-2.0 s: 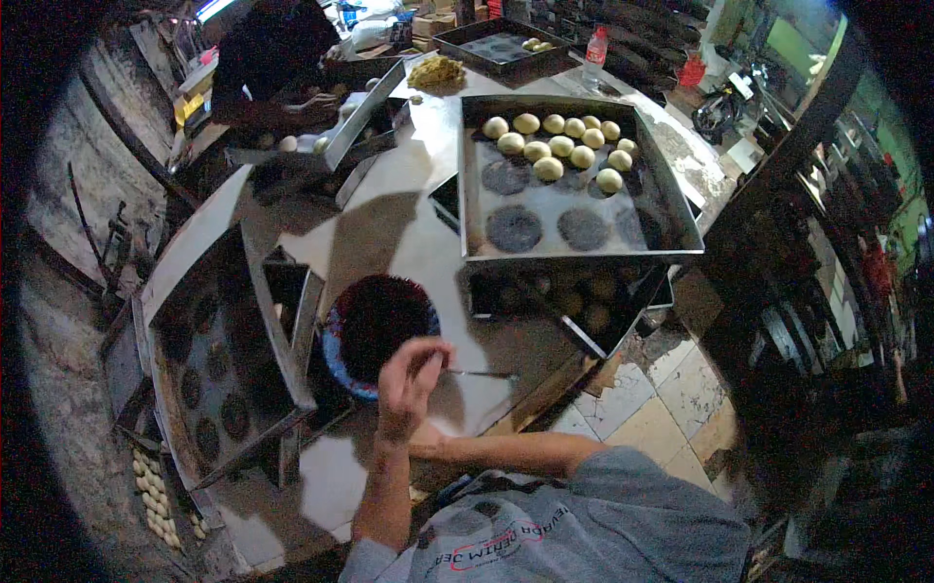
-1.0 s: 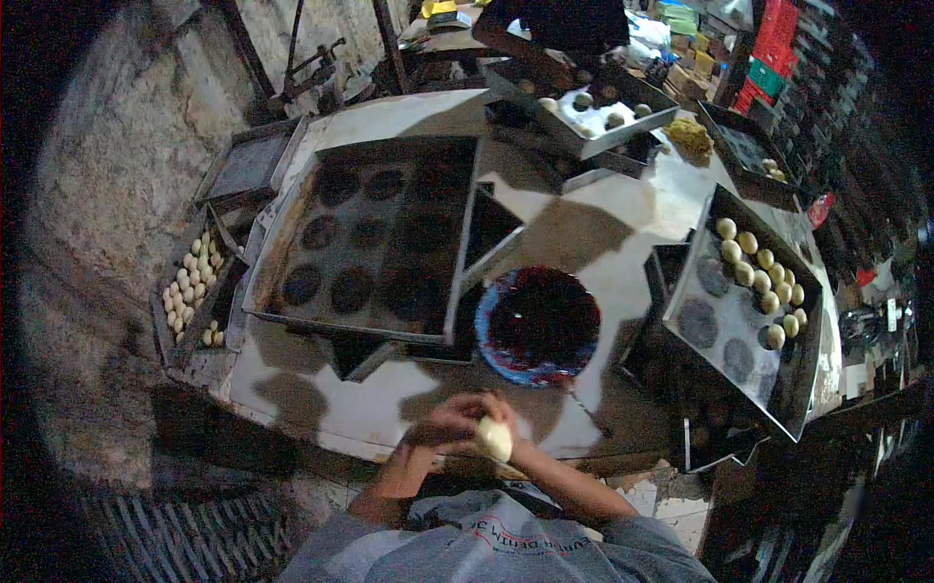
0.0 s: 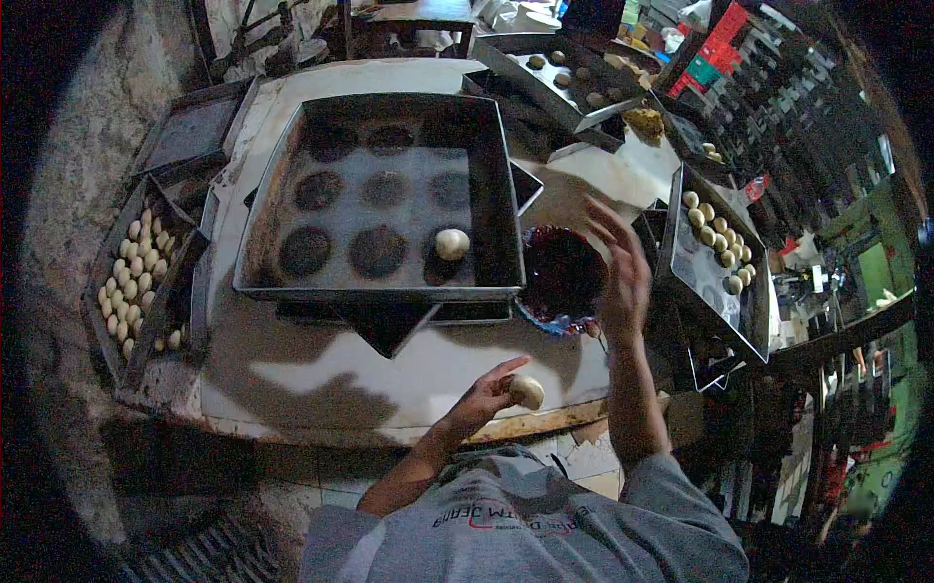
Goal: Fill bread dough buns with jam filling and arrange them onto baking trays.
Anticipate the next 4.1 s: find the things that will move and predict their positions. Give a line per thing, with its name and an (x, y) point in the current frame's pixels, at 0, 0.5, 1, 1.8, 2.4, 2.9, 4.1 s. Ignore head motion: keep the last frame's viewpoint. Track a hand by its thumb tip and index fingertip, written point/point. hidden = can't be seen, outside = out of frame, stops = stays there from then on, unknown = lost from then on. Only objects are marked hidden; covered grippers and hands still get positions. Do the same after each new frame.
pale dough ball: (527, 392) (623, 428) (540, 392) (549, 376) (548, 383) (539, 390) (569, 382)
metal spoon: (608, 356) (608, 356) (599, 330) (595, 333) (591, 335) hidden (605, 367)
left hand: (523, 393)/(532, 373) (619, 430)/(618, 422) (534, 380)/(538, 387) (546, 372)/(551, 373) (546, 382)/(551, 380) (540, 388)/(548, 386) (535, 376)/(554, 365)
right hand: (600, 252)/(588, 219) (619, 379)/(599, 374) (618, 353)/(612, 339) (622, 351)/(621, 340) (614, 350)/(604, 340) (602, 318)/(602, 315) (604, 371)/(603, 361)

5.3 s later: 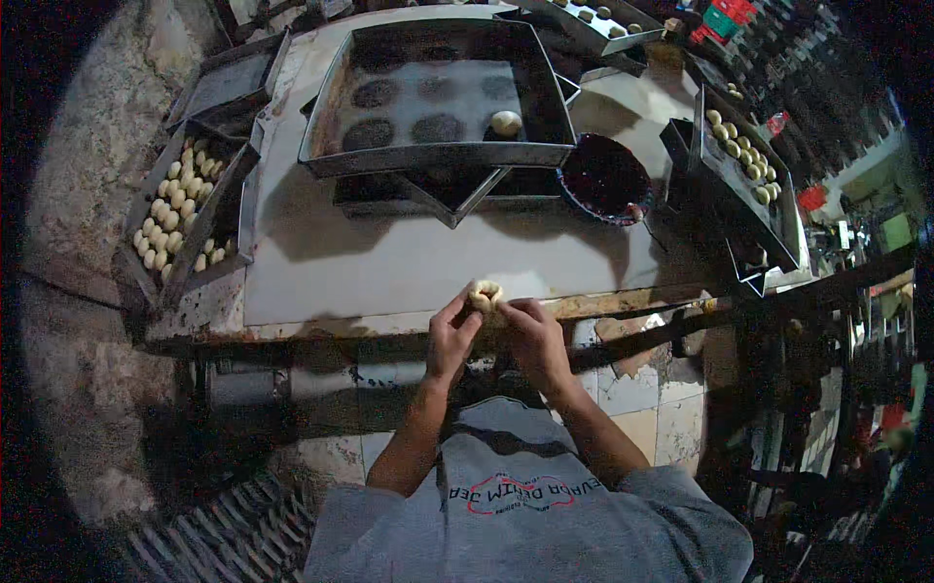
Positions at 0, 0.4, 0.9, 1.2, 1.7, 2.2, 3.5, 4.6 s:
pale dough ball: (486, 297) (502, 331) (488, 322) (494, 324) (497, 319) (501, 303) hidden hidden
left hand: (478, 312)/(479, 287) (494, 347)/(506, 319) (488, 328)/(491, 312) (489, 333)/(502, 310) (485, 319)/(490, 303) (501, 307)/(499, 287) (460, 257)/(482, 241) (475, 261)/(501, 246)
right hand: (507, 329)/(510, 302) (514, 340)/(521, 323) (506, 345)/(503, 325) (518, 318)/(516, 315) (504, 329)/(507, 317) (525, 310)/(523, 301) (524, 265)/(523, 236) (495, 111)/(494, 96)

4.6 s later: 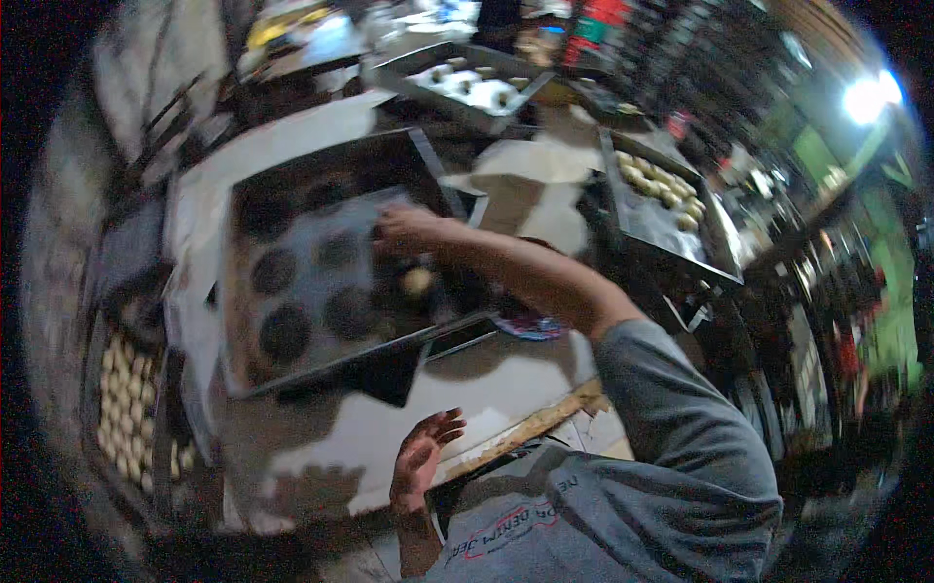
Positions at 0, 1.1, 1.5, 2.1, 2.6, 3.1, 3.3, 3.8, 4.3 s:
pale dough ball: (686, 222) (666, 245) (616, 356) (492, 396) (476, 389) (505, 348) (509, 348) (512, 371) (537, 404)
metal spoon: (560, 326) (560, 326) (560, 326) (543, 315) (511, 327) (531, 330) (531, 342) (560, 332) (560, 332)
left hand: (421, 457)/(435, 425) (621, 286)/(611, 264) (614, 380)/(609, 363) (489, 404)/(493, 404) (485, 403)/(479, 390) (487, 361)/(498, 351) (477, 354)/(496, 345) (497, 382)/(496, 364) (521, 409)/(510, 385)
right hand: (368, 265)/(361, 246) (648, 234)/(631, 219) (614, 320)/(585, 323) (567, 329)/(560, 317) (531, 326)/(528, 324) (559, 333)/(547, 328) (557, 348)/(545, 339) (549, 353)/(548, 339) (546, 425)/(544, 406)

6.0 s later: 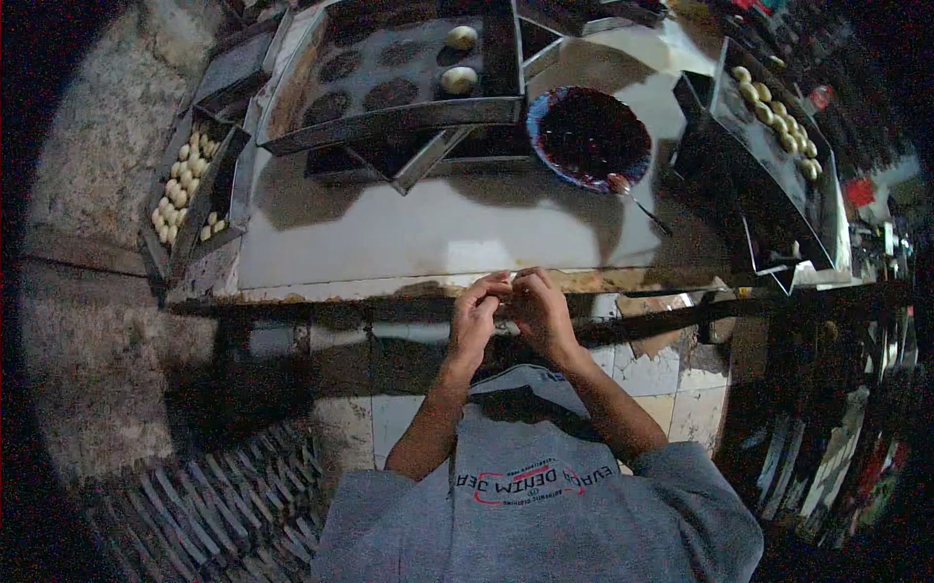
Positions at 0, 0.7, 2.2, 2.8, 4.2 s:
pale dough ball: (506, 289) hidden (383, 90) stops
pale dough ball: (810, 169) (810, 169) (810, 169) (810, 165) (564, 248)
left hand: (494, 299)/(508, 282) (410, 238)/(424, 229) (529, 239)/(541, 235) (651, 243)/(655, 227) (555, 244)/(564, 246)
right hand: (517, 296)/(525, 285) (492, 233)/(502, 205) (723, 84)/(731, 74) (807, 173)/(801, 165) (653, 232)/(655, 212)

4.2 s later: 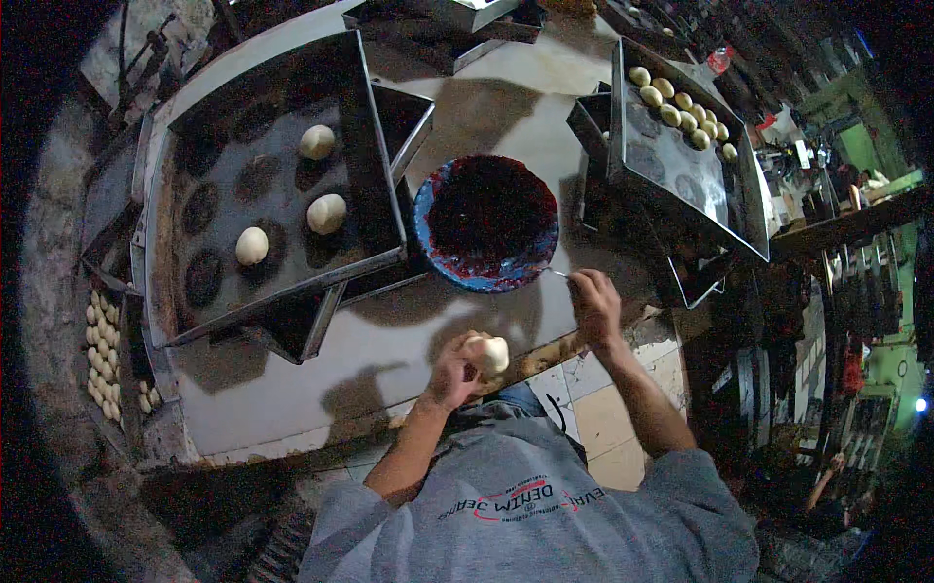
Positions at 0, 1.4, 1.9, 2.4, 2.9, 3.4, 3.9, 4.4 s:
pale dough ball: (492, 354) (483, 296) (498, 345) (563, 431) (546, 506) (419, 535) (337, 493) (380, 323)
metal spoon: (556, 271) (528, 284) (558, 280) stops
left hand: (481, 354)/(490, 344) (443, 281)/(481, 275) (480, 357)/(485, 320) (547, 422)/(544, 399) (538, 508)/(538, 488) (421, 524)/(416, 515) (340, 520)/(322, 482) (278, 468)/(287, 422)
right hand: (575, 291)/(574, 273) (565, 302)/(549, 288) (551, 310)/(549, 296) (566, 442)/(578, 418) (545, 497)/(550, 486) (440, 533)/(431, 528) (359, 465)/(357, 451) (390, 334)/(392, 308)

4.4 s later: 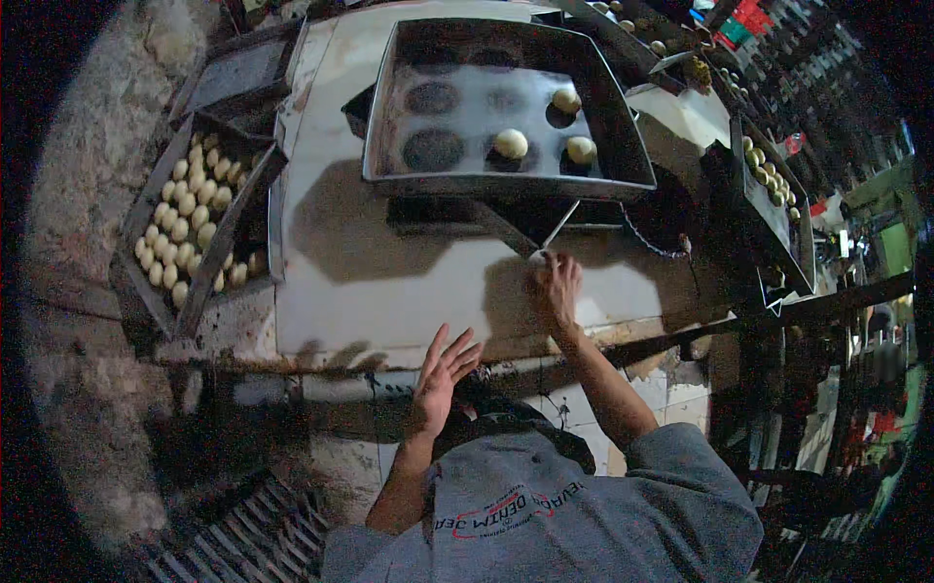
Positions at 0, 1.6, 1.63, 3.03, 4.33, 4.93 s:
pale dough ball: (540, 264) (421, 142) stops
pale dough ball: (773, 194) (773, 194) (773, 194) (647, 345) (581, 290) (590, 284)
metal spoon: (690, 262) (690, 262) (690, 262) (690, 262) (661, 248) (683, 266)
left hand: (436, 363)/(445, 323) (570, 340)/(589, 329) (585, 345)/(601, 335) (699, 324)/(703, 311) (617, 268)/(616, 267) (606, 255)/(616, 256)
right hand: (537, 280)/(550, 256) (611, 112)/(610, 82) (653, 123)/(655, 96) (728, 299)/(711, 282) (689, 265)/(678, 256) (686, 282)/(687, 271)

